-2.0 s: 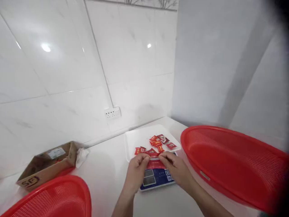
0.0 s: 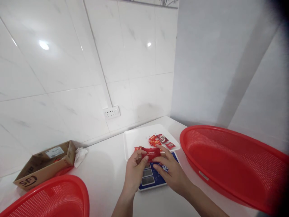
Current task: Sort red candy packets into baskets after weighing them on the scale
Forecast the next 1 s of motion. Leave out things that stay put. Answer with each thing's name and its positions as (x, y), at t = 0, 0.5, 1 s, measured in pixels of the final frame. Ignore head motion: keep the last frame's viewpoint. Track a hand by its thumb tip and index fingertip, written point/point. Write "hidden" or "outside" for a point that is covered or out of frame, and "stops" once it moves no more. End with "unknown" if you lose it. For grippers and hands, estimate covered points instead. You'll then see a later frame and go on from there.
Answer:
red candy pouch: (151, 154) (151, 154) (156, 158)
left hand: (149, 156)/(147, 154) (149, 157)/(144, 147) (150, 161)/(151, 158)
right hand: (156, 165)/(152, 163) (156, 164)/(153, 152) (160, 160)/(159, 147)

